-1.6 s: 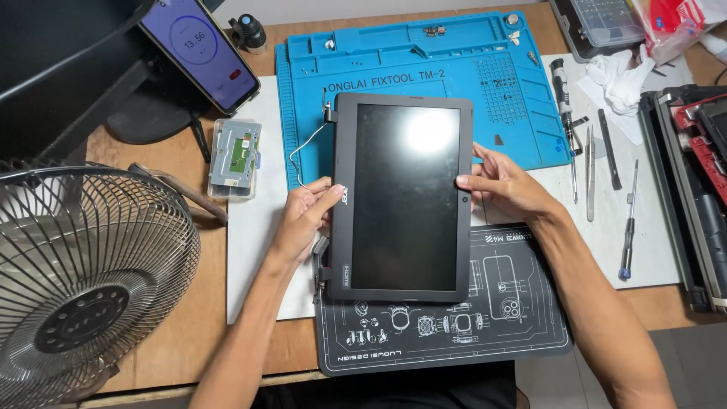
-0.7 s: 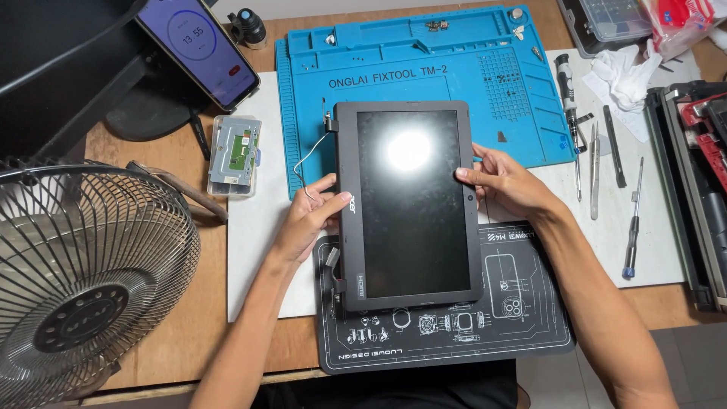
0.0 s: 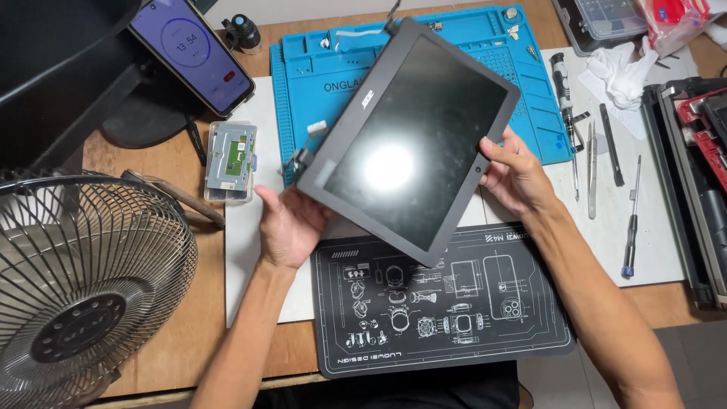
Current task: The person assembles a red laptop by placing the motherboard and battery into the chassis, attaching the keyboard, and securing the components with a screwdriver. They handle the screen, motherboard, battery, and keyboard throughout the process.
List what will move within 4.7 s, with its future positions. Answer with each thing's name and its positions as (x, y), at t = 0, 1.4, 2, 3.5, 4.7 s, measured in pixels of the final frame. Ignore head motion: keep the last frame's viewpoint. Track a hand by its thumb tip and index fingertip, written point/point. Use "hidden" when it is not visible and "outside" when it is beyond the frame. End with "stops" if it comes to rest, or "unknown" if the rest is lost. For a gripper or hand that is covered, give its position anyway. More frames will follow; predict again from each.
black Acer laptop screen assembly: (409, 141) (401, 182) (397, 190) (405, 203) (391, 175)
left hand: (254, 185)/(320, 167) (288, 164)/(292, 163) (295, 167)/(299, 161) (319, 181)/(305, 166) (306, 181)/(286, 145)
right hand: (482, 142)/(473, 122) (490, 127)/(490, 147) (484, 134)/(494, 144) (482, 146)/(499, 160) (486, 149)/(487, 127)

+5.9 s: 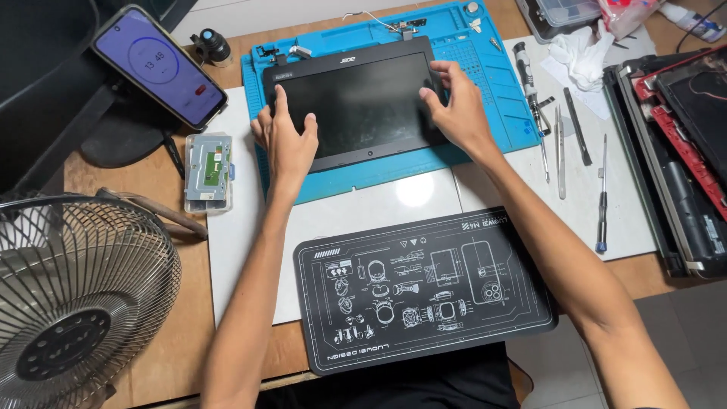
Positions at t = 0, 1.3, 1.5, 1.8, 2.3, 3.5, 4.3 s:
black Acer laptop screen assembly: (358, 105) (313, 108) (313, 108) (313, 108) (313, 108) hidden hidden
laptop bottom chassis with battery: (699, 105) outside outside outside (434, 121) (350, 113) (353, 115)
green motherboard: hidden outside outside outside (475, 89) (378, 79) (380, 79)
left hand: (309, 116)/(276, 87) (654, 82)/(683, 62) (645, 86)/(659, 68) (588, 78)/(609, 68) (323, 143)/(331, 129) (263, 163)/(264, 146) (303, 128)/(272, 107)
right hand: (424, 90)/(432, 66) outside outside outside (533, 123)/(535, 102) (436, 85)/(438, 69) (423, 94)/(435, 67)

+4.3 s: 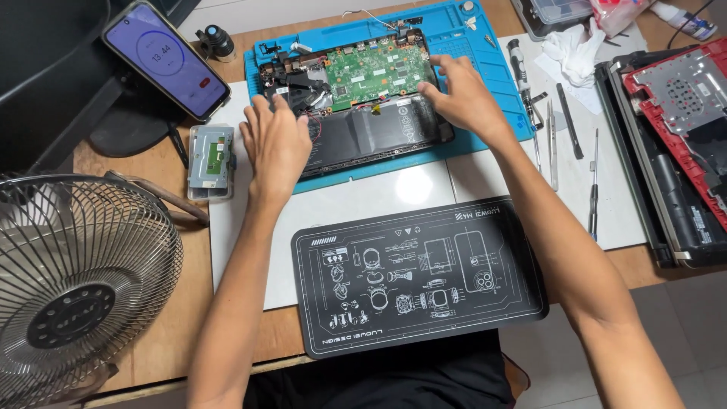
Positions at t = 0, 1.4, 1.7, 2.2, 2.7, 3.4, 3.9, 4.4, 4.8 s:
red keyboard top case: (687, 114) (716, 155) (711, 151) (673, 149) (400, 176) (335, 114) (436, 150) (347, 215) (312, 278)
left hand: (304, 116)/(274, 97) (631, 77)/(622, 74) (624, 81)/(617, 72) (549, 101)/(558, 92) (303, 180)/(318, 173) (318, 200)/(313, 177) (326, 238)/(367, 189) (298, 202)/(306, 243) (246, 253)/(266, 288)
right hand: (419, 85)/(431, 58) outside outside outside (505, 146)/(498, 135) (387, 141)/(384, 115) (493, 121)/(475, 113) (409, 187)/(392, 182) (403, 184)/(413, 204)

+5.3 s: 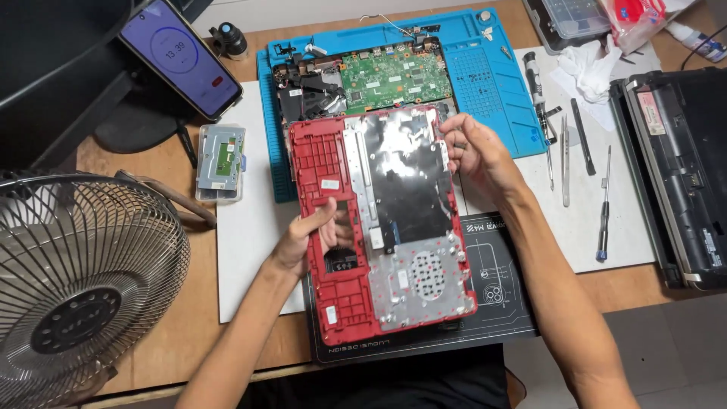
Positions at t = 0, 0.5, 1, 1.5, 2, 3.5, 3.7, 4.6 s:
red keyboard top case: (382, 223) (398, 180) (390, 193) (363, 214) (386, 273) (399, 258) (400, 259) (400, 264)
left hand: (334, 197)/(336, 240) (343, 163)/(376, 166) (337, 173)/(362, 208) (314, 188)/(335, 200) (374, 223)/(393, 245) (300, 205)/(307, 189) (304, 196)/(305, 191) (301, 176)/(298, 161)
right hand: (468, 119)/(443, 127) (470, 127)/(447, 128) (454, 143)/(442, 133) (443, 144)/(437, 131) (444, 164)/(431, 153) (467, 179)/(464, 180) (467, 177)/(463, 179) (436, 178)/(438, 180)

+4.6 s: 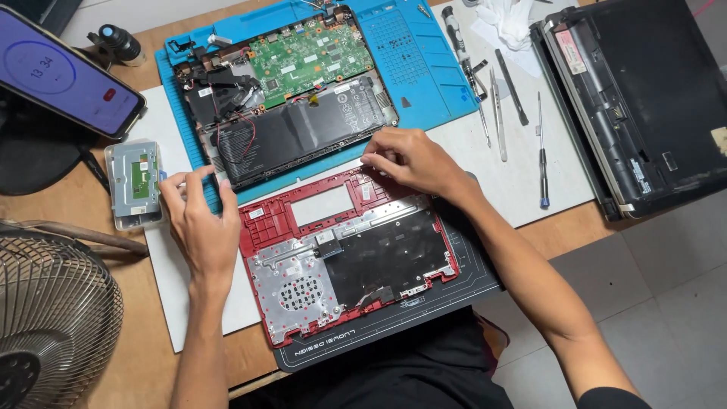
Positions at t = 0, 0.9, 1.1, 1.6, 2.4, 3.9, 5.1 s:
green motherboard: (310, 58) (302, 57) (306, 56) (306, 56) (300, 57) (300, 32) (309, 55)
left hand: (221, 183)/(213, 168) (262, 94)/(253, 93) (276, 129)/(252, 119) (262, 131)/(236, 108) (268, 103)/(266, 94) (250, 63)/(261, 65) (192, 125)/(187, 113)
right hand: (365, 158)/(368, 159) (333, 56)/(338, 46) (361, 66)/(370, 72) (370, 59)/(362, 61) (348, 85)/(331, 27) (352, 67)/outside (360, 47)/(375, 57)

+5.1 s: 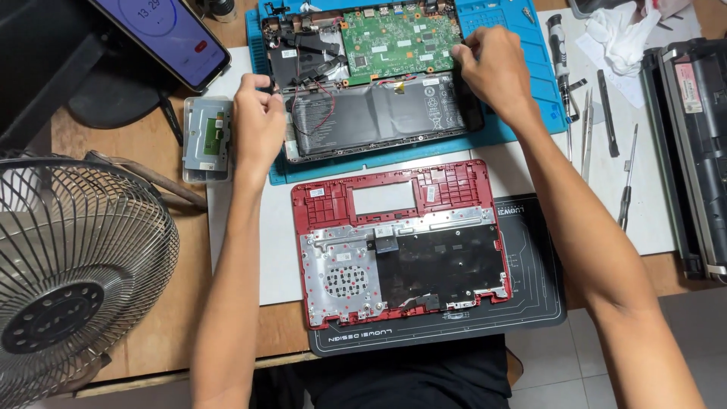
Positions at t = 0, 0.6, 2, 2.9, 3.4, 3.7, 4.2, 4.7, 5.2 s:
laptop bottom chassis with battery: (370, 80) (374, 84) (380, 92) stops
red keyboard top case: (402, 243) (402, 243) (402, 243) (406, 245) (404, 274) (416, 284) (455, 195) (369, 122) (366, 128)
red touchpad with metal back and green circuit: (209, 135) (209, 135) (399, 140) (433, 151) (488, 128) (598, 76) (650, 65) (645, 36) (425, 125)
left hand: (273, 95)/(270, 82) (286, 95)/(285, 111) (388, 172)/(381, 130) (301, 247)/(314, 244) (312, 286)/(321, 282) (337, 284)/(335, 284) (316, 237)/(324, 216) (284, 160)/(285, 137) (259, 152)/(286, 142)
right hand: (455, 46)/(467, 59) (447, 52)/(473, 38) (415, 146)/(403, 136) (450, 147)/(447, 135) (513, 118)/(499, 115) (623, 88)/(582, 68) (633, 83)/(600, 77) (609, 70)/(617, 48) (451, 128)/(444, 105)

